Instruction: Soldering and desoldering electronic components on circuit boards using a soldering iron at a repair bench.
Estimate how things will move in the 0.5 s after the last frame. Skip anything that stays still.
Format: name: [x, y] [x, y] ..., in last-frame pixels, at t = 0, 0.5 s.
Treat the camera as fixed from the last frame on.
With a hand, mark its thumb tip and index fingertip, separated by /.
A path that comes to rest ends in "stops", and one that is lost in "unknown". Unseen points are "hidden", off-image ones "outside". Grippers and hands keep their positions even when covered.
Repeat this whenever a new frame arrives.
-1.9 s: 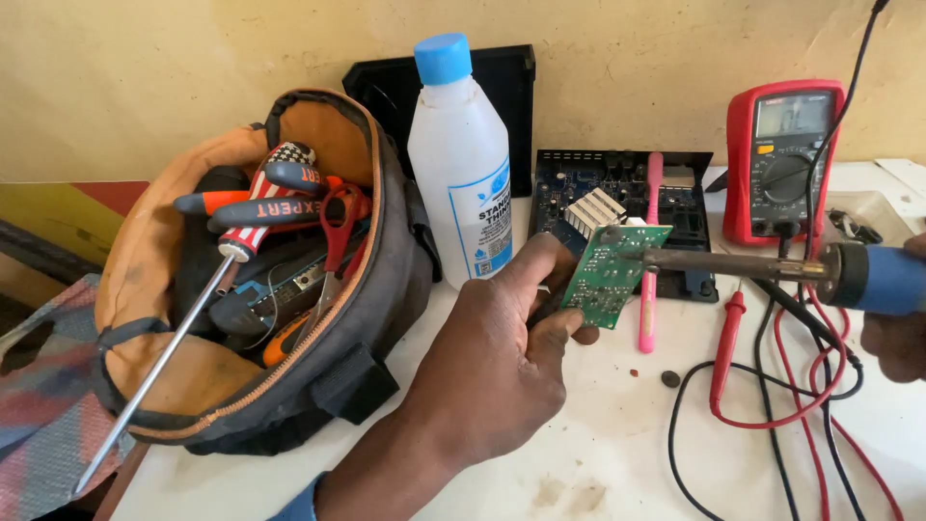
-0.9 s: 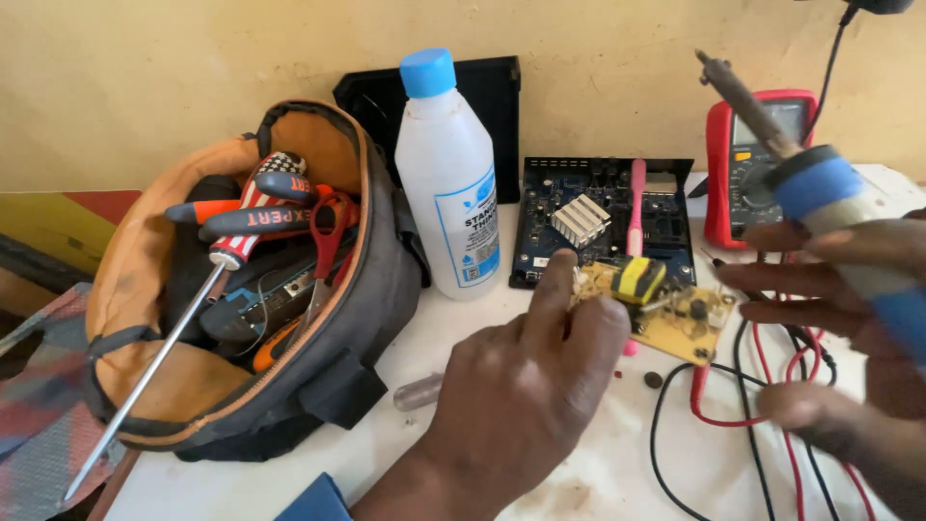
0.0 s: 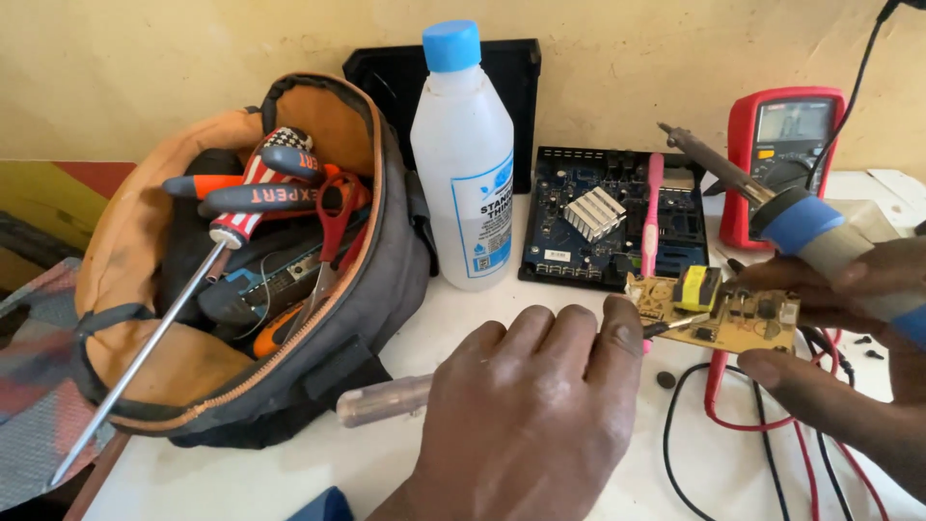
small green and tan circuit board: [712, 313] [710, 332]
blue and grey soldering iron: [793, 221] [767, 238]
clear-handled thin screwdriver: [391, 399] [411, 411]
left hand: [623, 331]/[620, 301] [613, 369]/[626, 309]

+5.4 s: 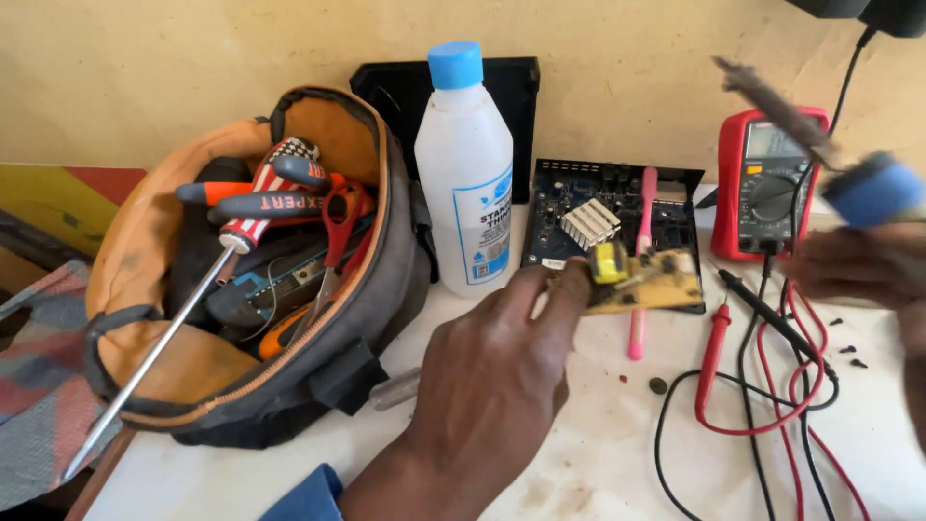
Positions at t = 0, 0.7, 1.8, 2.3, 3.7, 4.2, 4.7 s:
small green and tan circuit board: [641, 282] [689, 339] [700, 350] [719, 360] [642, 325] [616, 314] [600, 306]
blue and grey soldering iron: [865, 188] [756, 240] [741, 253] [745, 259] [881, 300] [838, 332] [761, 387]
clear-handled thin screwdriver: [398, 388] [620, 371] [660, 365] [666, 374] hidden [449, 517] [462, 516]
left hand: [541, 341]/[580, 264] [632, 385]/[644, 303] [642, 368]/[618, 377] [635, 380]/[622, 387] [620, 353]/[601, 374] [606, 343]/[598, 362] [593, 338]/[591, 353]
right hand: [884, 243]/[839, 235] [721, 400]/[801, 299] [738, 400]/[811, 302] [768, 405]/[818, 303] [865, 286]/[844, 284] unknown

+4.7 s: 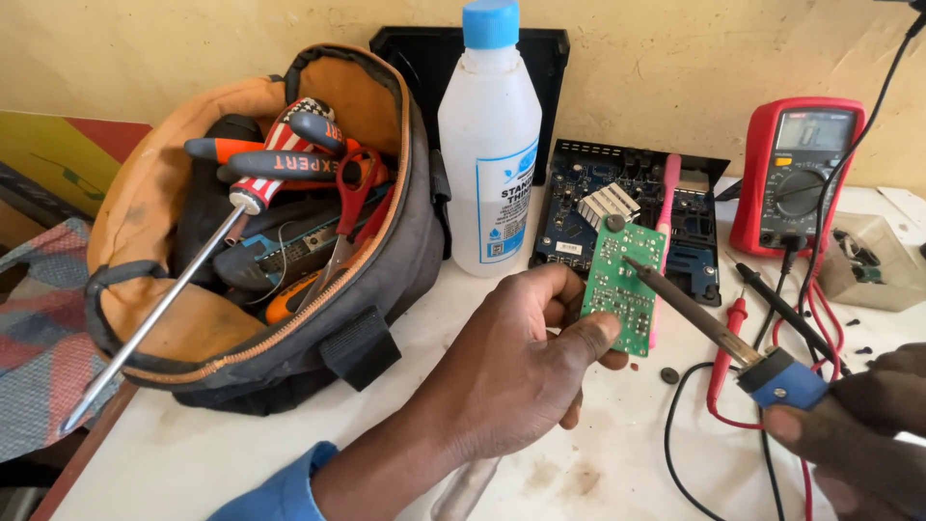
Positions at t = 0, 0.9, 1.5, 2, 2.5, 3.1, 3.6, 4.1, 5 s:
small green and tan circuit board: [622, 285] [615, 268] [624, 269] [620, 269] [614, 269] [628, 273] [626, 274] [695, 267] [764, 345]
blue and grey soldering iron: [777, 379] [806, 324] [801, 338] [797, 348] [772, 369] [789, 359] [776, 343] [901, 165] [787, 241]
clear-handled thin screwdriver: [467, 489] [452, 477] [452, 478] [451, 477] [449, 480] [454, 458] [494, 461] [654, 285] [718, 371]
left hand: [613, 318]/[609, 333] [620, 320]/[592, 319] [627, 324]/[606, 313] [622, 327]/[602, 317] [618, 320]/[546, 315] [632, 315]/[596, 315] [618, 298]/[587, 327] [632, 310]/[627, 292] [722, 399]/[690, 406]
right hand: [816, 440]/[770, 404] [876, 333]/[825, 304] unknown

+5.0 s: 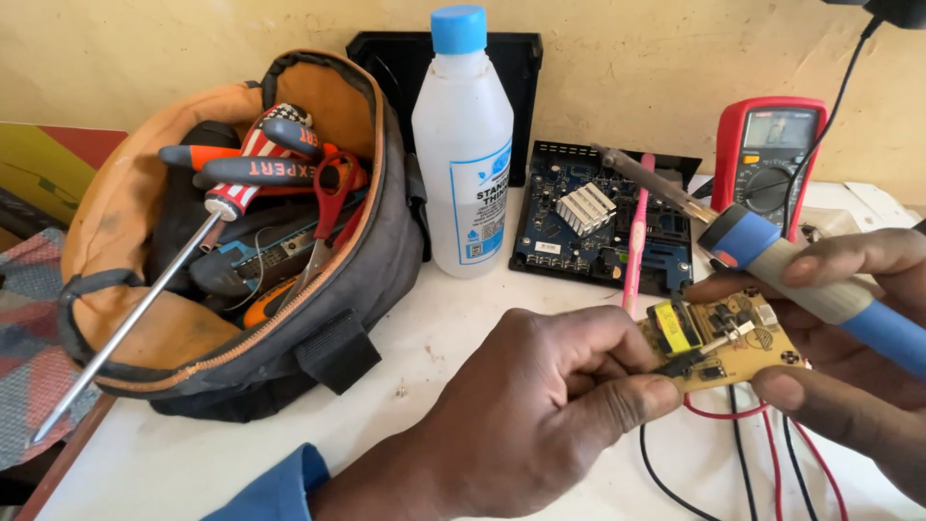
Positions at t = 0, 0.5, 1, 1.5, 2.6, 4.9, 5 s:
small green and tan circuit board: [719, 340] [683, 328] [699, 336] [716, 328] [701, 359] [603, 275] [603, 277]
blue and grey soldering iron: [741, 239] [746, 246] [736, 244] [772, 233] [720, 278] [855, 301] [836, 352]
clear-handled thin screwdriver: [673, 366] [643, 347] [633, 350] [642, 345] [425, 346] hidden hidden
left hand: [675, 392]/[649, 400] [622, 365]/[619, 320] [614, 379]/[619, 334] [628, 360]/[656, 318] [604, 397]/[634, 361] [565, 345]/[643, 273] [556, 352]/[636, 273]
right hand: [770, 388]/[804, 286] [733, 375]/[777, 296] [747, 388]/[779, 272] [757, 377]/[802, 270] [721, 403]/[764, 304] [895, 282]/[882, 326] [871, 212]/[846, 275]

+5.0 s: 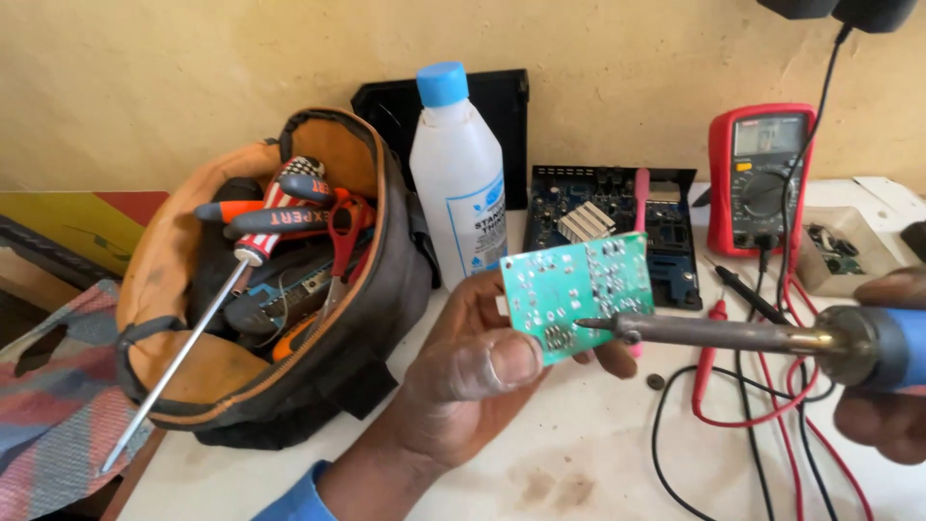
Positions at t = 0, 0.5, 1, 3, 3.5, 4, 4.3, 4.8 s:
small green and tan circuit board: [577, 292] [573, 296] [575, 289] [585, 248] [581, 216] [734, 336] [702, 350] [723, 343]
blue and grey soldering iron: [861, 347] [834, 331] [807, 318] hidden hidden hidden [712, 264] [705, 256]
clear-handled thin screwdriver: hidden hidden hidden hidden hidden hidden [608, 413] [524, 519]
left hand: [533, 362]/[614, 285] [524, 353]/[615, 299] [515, 331]/[579, 296] [543, 344]/[611, 220] [577, 328]/[604, 189] [716, 366]/[752, 356] [645, 303]/[670, 396] [651, 347]/[680, 427]
right hand: [880, 202]/[860, 268] [814, 277]/[804, 279] [809, 265]/[785, 293] unknown

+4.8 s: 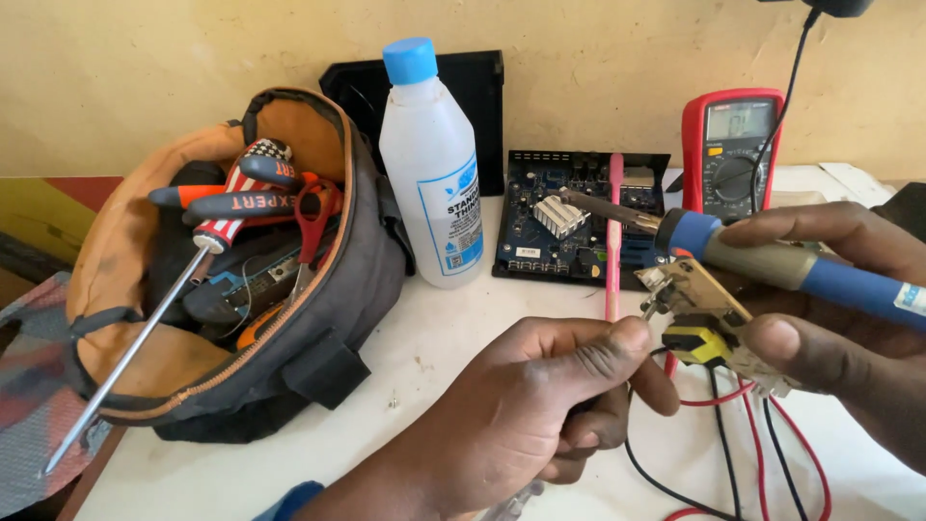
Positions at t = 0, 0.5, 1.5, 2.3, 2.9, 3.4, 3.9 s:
small green and tan circuit board: [709, 323] [689, 359] [713, 326] [711, 355] [699, 378] [709, 330] [679, 351]
blue and grey soldering iron: [692, 236] [651, 266] [682, 231] [758, 259] [771, 310] [775, 252] [712, 255]
clear-handled thin screwdriver: [514, 504] [585, 350] [609, 339] [567, 378] [574, 341] [536, 310] [437, 294]
left hand: [641, 326]/[669, 406] [638, 336]/[655, 310] [665, 321]/[678, 283] [679, 348]/[672, 350] [656, 371]/[644, 379] [566, 329]/[606, 255] [621, 324]/[637, 315]
right hand: [760, 332]/[740, 240] [718, 390]/[691, 268] [724, 388]/[739, 257] [704, 409]/[754, 299] [691, 424]/[799, 364] [707, 382]/[773, 297] [676, 405]/[748, 297]

